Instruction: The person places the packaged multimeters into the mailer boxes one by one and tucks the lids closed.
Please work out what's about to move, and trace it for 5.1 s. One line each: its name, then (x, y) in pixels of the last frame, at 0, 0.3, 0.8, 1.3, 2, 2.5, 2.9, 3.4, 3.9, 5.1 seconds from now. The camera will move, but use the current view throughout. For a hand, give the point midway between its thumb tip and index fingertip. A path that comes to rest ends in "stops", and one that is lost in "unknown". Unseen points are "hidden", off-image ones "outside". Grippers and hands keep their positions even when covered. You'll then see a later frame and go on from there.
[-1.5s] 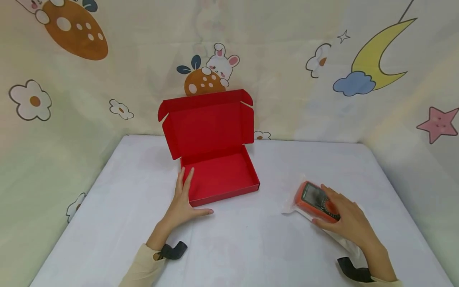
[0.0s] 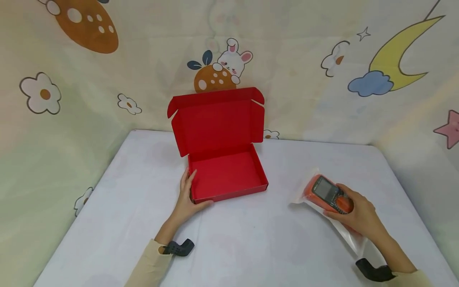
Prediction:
orange multimeter in plastic bag: (335, 202) (333, 197) (324, 191) (311, 185) (289, 181) (283, 178) (276, 176) (267, 174) (261, 170) (238, 168)
right hand: (335, 200) (333, 195) (323, 187) (309, 181) (289, 178) (282, 175) (274, 173) (265, 171) (258, 170) (235, 170)

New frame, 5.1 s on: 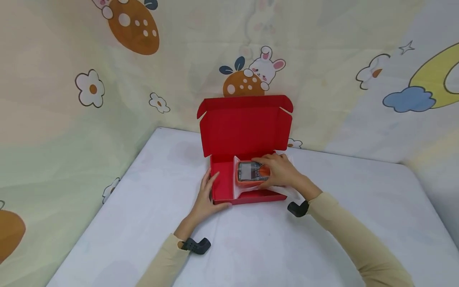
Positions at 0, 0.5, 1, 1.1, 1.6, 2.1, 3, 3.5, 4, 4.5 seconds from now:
orange multimeter in plastic bag: (261, 174) (249, 174) (243, 174) (243, 175) (245, 175) (259, 181) stops
left hand: (225, 188) (226, 188) (226, 188) (226, 188) (226, 188) (210, 171) (212, 143) (217, 146) (218, 149) (220, 157)
right hand: (257, 175) (245, 175) (239, 176) (240, 176) (242, 174) (279, 150) (290, 138) (287, 141) (285, 143) (292, 146)

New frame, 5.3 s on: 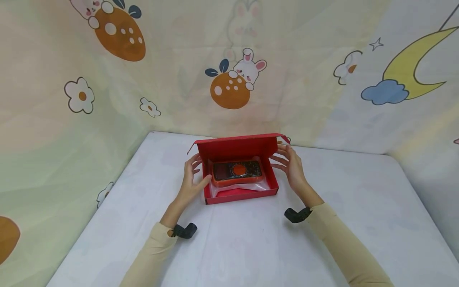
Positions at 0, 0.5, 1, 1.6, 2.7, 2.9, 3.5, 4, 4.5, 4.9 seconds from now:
left hand: (205, 166) (197, 164) (193, 160) (198, 167) (203, 177) (203, 181) (205, 192) (206, 200) (206, 204) (207, 208)
right hand: (283, 145) (283, 150) (285, 152) (286, 154) (283, 170) (284, 173) (284, 182) (284, 188) (284, 193) (282, 196)

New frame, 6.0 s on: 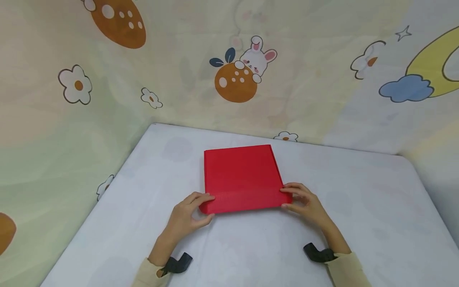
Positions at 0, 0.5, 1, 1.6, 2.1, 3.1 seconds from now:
left hand: (214, 209) (215, 209) (214, 209) (214, 208) (215, 200) (216, 194)
right hand: (285, 200) (286, 201) (287, 201) (288, 200) (282, 196) (280, 192)

